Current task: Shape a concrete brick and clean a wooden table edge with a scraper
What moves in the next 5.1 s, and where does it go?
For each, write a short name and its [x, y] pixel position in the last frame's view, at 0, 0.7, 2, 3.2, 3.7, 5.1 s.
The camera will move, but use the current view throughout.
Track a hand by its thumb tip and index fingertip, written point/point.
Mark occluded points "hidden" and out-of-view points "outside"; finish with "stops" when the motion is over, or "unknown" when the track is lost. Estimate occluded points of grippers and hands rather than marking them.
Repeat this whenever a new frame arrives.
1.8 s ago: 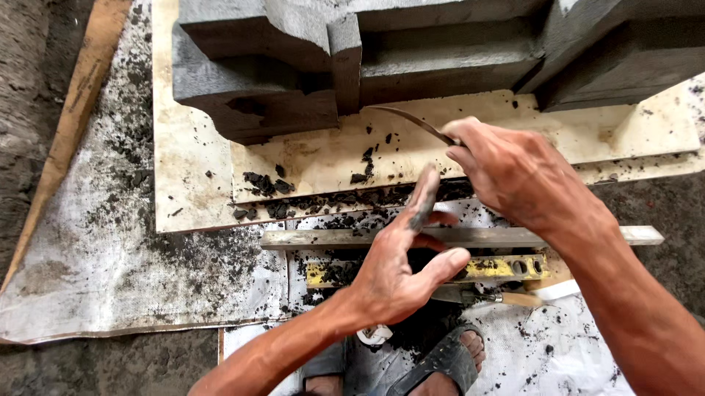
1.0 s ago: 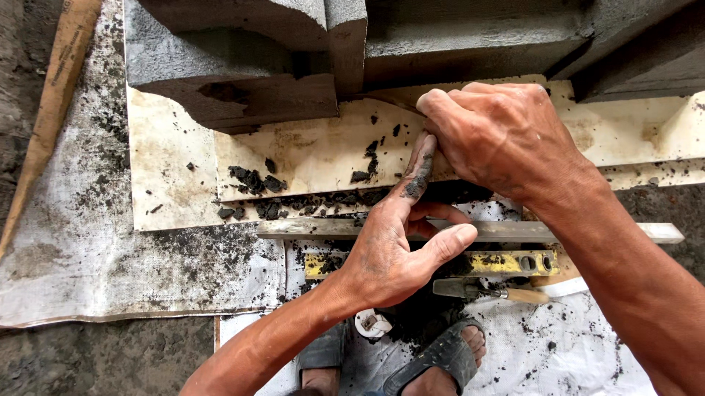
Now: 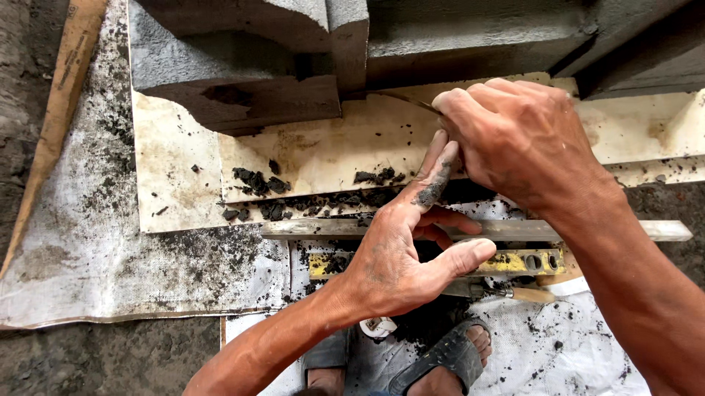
double-ended metal scraper knife: [460, 121] [479, 121] [472, 110] [492, 237] [355, 344] [316, 218]
left hand: [489, 251]/[463, 141] [492, 262]/[468, 155] [489, 250]/[474, 147] [412, 309]/[415, 303] [355, 267]/[379, 297] [305, 169]/[328, 167]
right hand: [460, 113]/[456, 118] [467, 115]/[469, 118] [459, 97]/[466, 103] [473, 236]/[467, 227] outside/[316, 374] [305, 205]/[302, 165]

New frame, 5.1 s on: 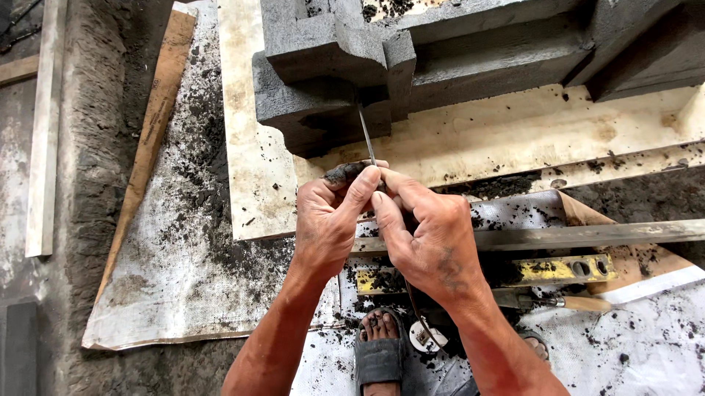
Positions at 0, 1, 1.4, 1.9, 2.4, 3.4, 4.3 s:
double-ended metal scraper knife: [384, 209] [407, 213] [399, 212] [452, 286] outside [660, 222] [510, 224]
left hand: [374, 173]/[389, 172] [398, 179]/[413, 170] [390, 169]/[406, 166] [363, 165]/[391, 175] [405, 260]/[370, 201] [550, 290]/[515, 238] [459, 291]/[441, 317]
right hand: [378, 198]/[372, 170] [396, 212]/[395, 178] [387, 202]/[384, 170] [438, 295]/[445, 253] [688, 366]/[699, 303] [665, 230]/[639, 211] [513, 250]/[526, 249]

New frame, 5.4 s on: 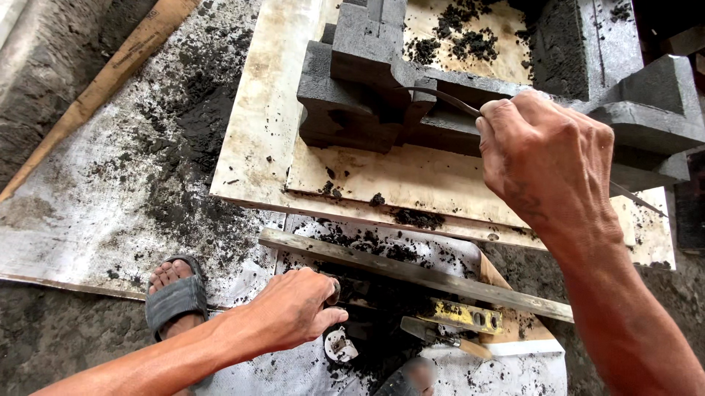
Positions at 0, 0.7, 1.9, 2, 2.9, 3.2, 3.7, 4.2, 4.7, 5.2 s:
double-ended metal scraper knife: [518, 134] [486, 282] [363, 305] [365, 307] [367, 306] [371, 264] [452, 254] [458, 240] [424, 173] [415, 178]
left hand: [345, 315]/[308, 311] [379, 304]/[365, 270] [370, 288]/[361, 314] [372, 289]/[362, 314] [369, 286]/[365, 310] [365, 232]/[374, 265] [380, 251]/[370, 285] [430, 162]/[437, 180] [430, 138]/[436, 149] [424, 139]/[430, 145]
right hand: [485, 117]/[498, 126] [467, 291]/[464, 283] [425, 113]/[542, 53] [415, 107]/[531, 53] [447, 119]/[594, 53] [412, 262]/[382, 246] [434, 265]/[457, 225] [453, 241]/[458, 202] [437, 157]/[429, 135] [430, 155]/[419, 139]

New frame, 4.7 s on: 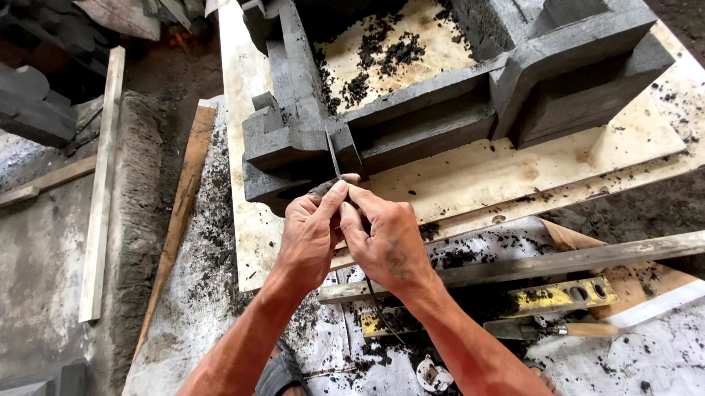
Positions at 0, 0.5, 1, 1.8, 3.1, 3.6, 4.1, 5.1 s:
double-ended metal scraper knife: [349, 215] [352, 218] [383, 259] [356, 224] hidden hidden [556, 316] [192, 184]
left hand: [343, 183]/[359, 185] [344, 183]/[358, 182] [377, 219]/[393, 226] [343, 187]/[368, 202] [360, 322]/[388, 272] [260, 288]/[262, 287] [224, 297]/[224, 293] [162, 268]/[185, 259]
right hand: [341, 203]/[333, 185] [347, 197]/[337, 187] [371, 281]/[373, 233] [346, 213]/[334, 190] [505, 250]/[514, 212] unknown

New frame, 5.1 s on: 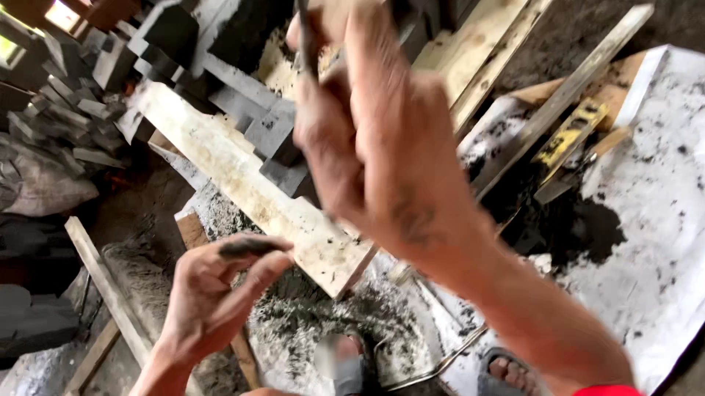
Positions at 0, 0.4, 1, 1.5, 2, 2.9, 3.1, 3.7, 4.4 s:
double-ended metal scraper knife: [308, 61] [262, 277] [252, 252] [259, 253] [265, 252] [265, 242] [267, 238] [274, 232] [276, 226]
left hand: [284, 262]/[293, 251] [275, 258]/[283, 263] [265, 239]/[273, 238] [269, 238]/[278, 237] [273, 241]/[276, 239] [274, 229]/[278, 227] [276, 226]/[261, 244] [282, 224]/[283, 221] [282, 215]/[257, 237]
right hand: [314, 95]/[324, 29] [254, 282]/[255, 265] [249, 250]/[253, 240] [258, 248]/[262, 240] [265, 251]/[263, 245] [265, 241]/[265, 236] [266, 239]/[267, 233] [271, 234]/[269, 230] [272, 230]/[276, 224]

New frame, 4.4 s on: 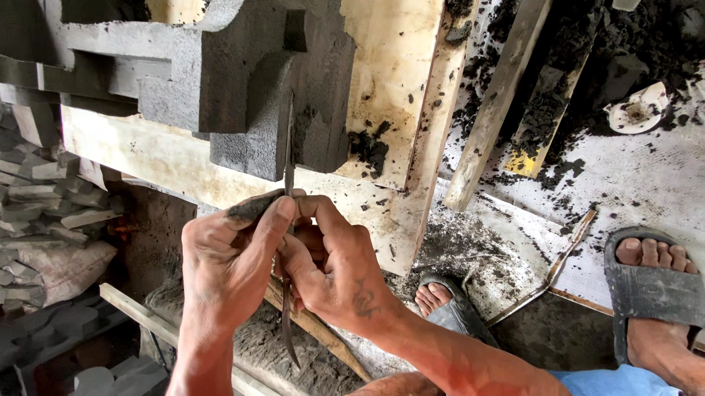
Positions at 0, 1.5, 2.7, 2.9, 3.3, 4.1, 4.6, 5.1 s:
double-ended metal scraper knife: [286, 225] [291, 215] [288, 210] [293, 210] [304, 205] [304, 210] [298, 216] [293, 216]
left hand: [286, 205]/[268, 253] [291, 192]/[247, 243] [290, 188]/[285, 236] [292, 185]/[284, 231] [305, 179]/[273, 233] [303, 185]/[275, 236] [298, 192]/[283, 246] [296, 197]/[294, 233]
right hand: [283, 235]/[285, 223] [283, 225]/[289, 212] [282, 222]/[283, 212] [286, 216]/[294, 212] [297, 207]/[309, 209] [300, 216]/[309, 213] [295, 224]/[300, 214] [291, 227]/[292, 214]

